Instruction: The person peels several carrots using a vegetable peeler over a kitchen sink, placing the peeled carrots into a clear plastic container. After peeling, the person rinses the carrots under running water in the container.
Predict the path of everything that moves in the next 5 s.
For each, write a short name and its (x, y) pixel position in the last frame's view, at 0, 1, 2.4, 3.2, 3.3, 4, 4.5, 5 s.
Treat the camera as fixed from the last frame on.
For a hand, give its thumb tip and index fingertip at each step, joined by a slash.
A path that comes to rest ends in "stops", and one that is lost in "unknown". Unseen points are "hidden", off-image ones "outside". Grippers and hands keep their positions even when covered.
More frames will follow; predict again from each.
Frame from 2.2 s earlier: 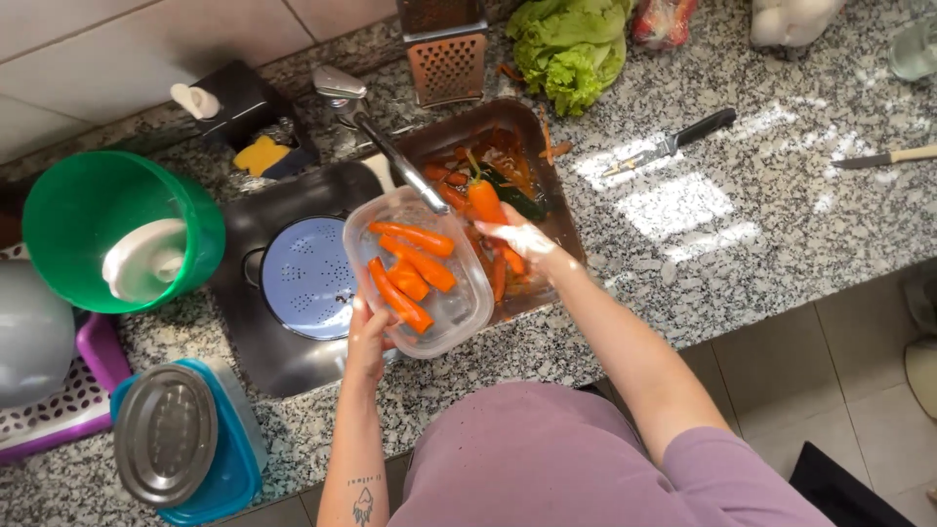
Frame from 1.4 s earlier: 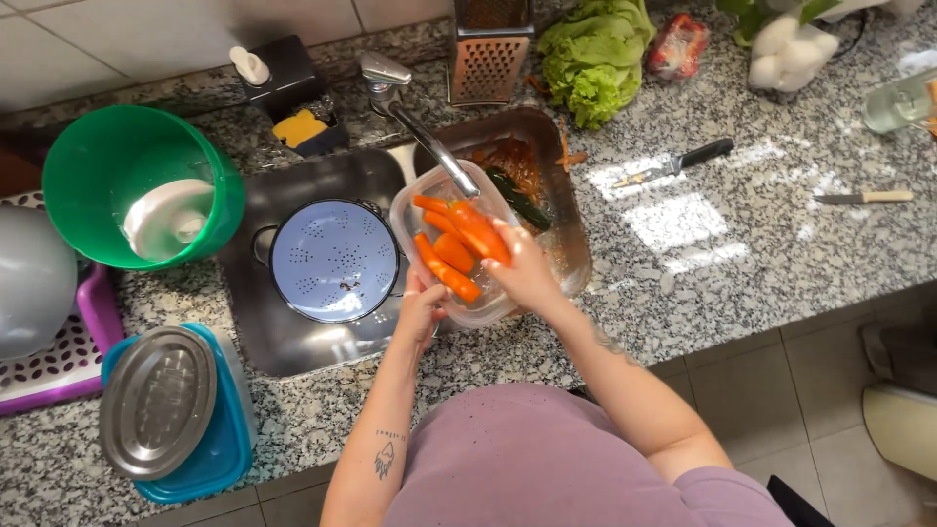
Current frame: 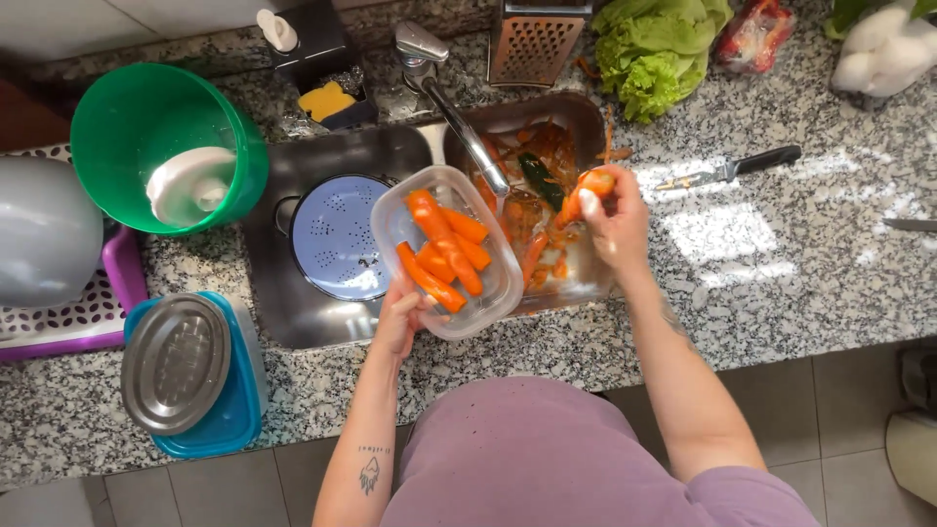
clear plastic container: (447, 252) (437, 249) (445, 249) (421, 257) (433, 258) (443, 257) (434, 249) (436, 251)
long peeled carrot: (444, 242) (435, 236) (448, 236) (420, 244) (431, 248) (432, 225) (433, 236) (435, 236)
thick peeled carrot: (583, 196) (470, 239) (480, 234) (450, 241) (462, 243) (462, 219) (467, 234) (468, 237)
tapered peeled carrot: hidden hidden hidden (550, 215) (571, 215) (411, 283) (408, 273) (412, 273)
left hand: (431, 304)/(415, 255) (420, 295)/(400, 248) (431, 299)/(410, 252) (411, 313)/(389, 262) (418, 311)/(398, 264) (420, 312)/(413, 269) (417, 305)/(404, 262) (423, 298)/(407, 250)
right hand: (583, 195)/(599, 171) (494, 206)/(503, 198) (567, 234)/(565, 227) (540, 228)/(552, 200) (568, 227)/(594, 193) (416, 270)/(421, 244) (505, 233)/(504, 228) (511, 181)/(508, 175)

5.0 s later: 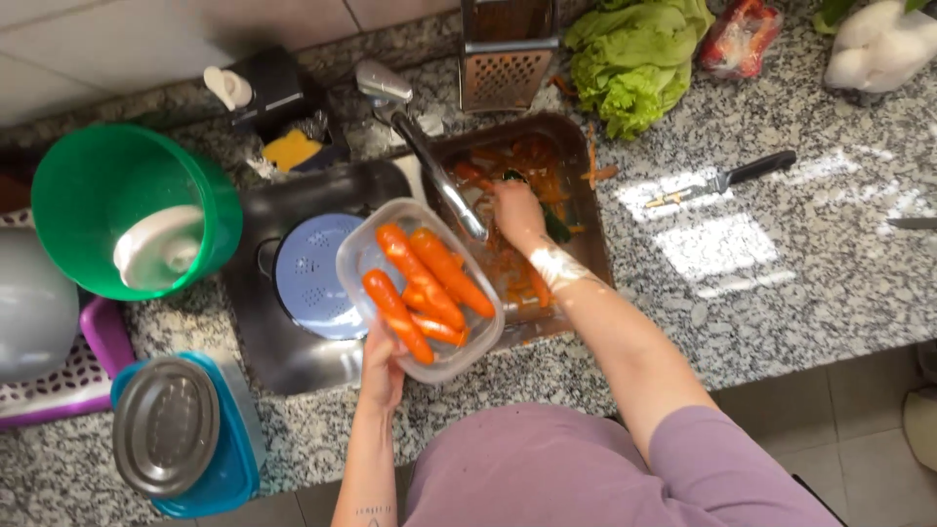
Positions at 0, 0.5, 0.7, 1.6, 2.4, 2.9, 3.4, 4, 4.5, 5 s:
clear plastic container: (420, 290) (399, 289) (408, 297) (414, 311) (484, 264) (508, 271) (508, 268) (504, 270) (493, 265) (492, 262)
long peeled carrot: (419, 274) (399, 272) (408, 283) (404, 306) (477, 258) (510, 278) (550, 255) (719, 151) (713, 169) (713, 169)
thick peeled carrot: (452, 272) (431, 269) (441, 276) (446, 292) (516, 255) (545, 288) (611, 241) (692, 184) (681, 249) (681, 249)
tapered peeled carrot: (397, 315) (378, 315) (387, 323) (388, 338) (453, 283) (475, 286) (474, 281) (471, 285) (463, 281) (461, 277)
small peeled carrot: (474, 177) (511, 202) (552, 233) (474, 242) (528, 246) hidden hidden hidden hidden hidden
left hand: (409, 342)/(391, 289) (390, 350)/(380, 299) (400, 360)/(381, 298) (398, 374)/(385, 329) (456, 316)/(443, 269) (478, 321)/(462, 266) (477, 316)/(460, 261) (471, 320)/(463, 263) (465, 316)/(453, 269) (461, 315)/(452, 272)
right hand: (497, 201)/(493, 194) (518, 212)/(531, 186) (564, 245)/(596, 216) (467, 213)/(477, 220) (508, 258)/(519, 204) (479, 243)/(511, 206) (551, 234)/(570, 178) (755, 108)/(771, 119) (547, 191)/(574, 153) (532, 160)/(525, 132)

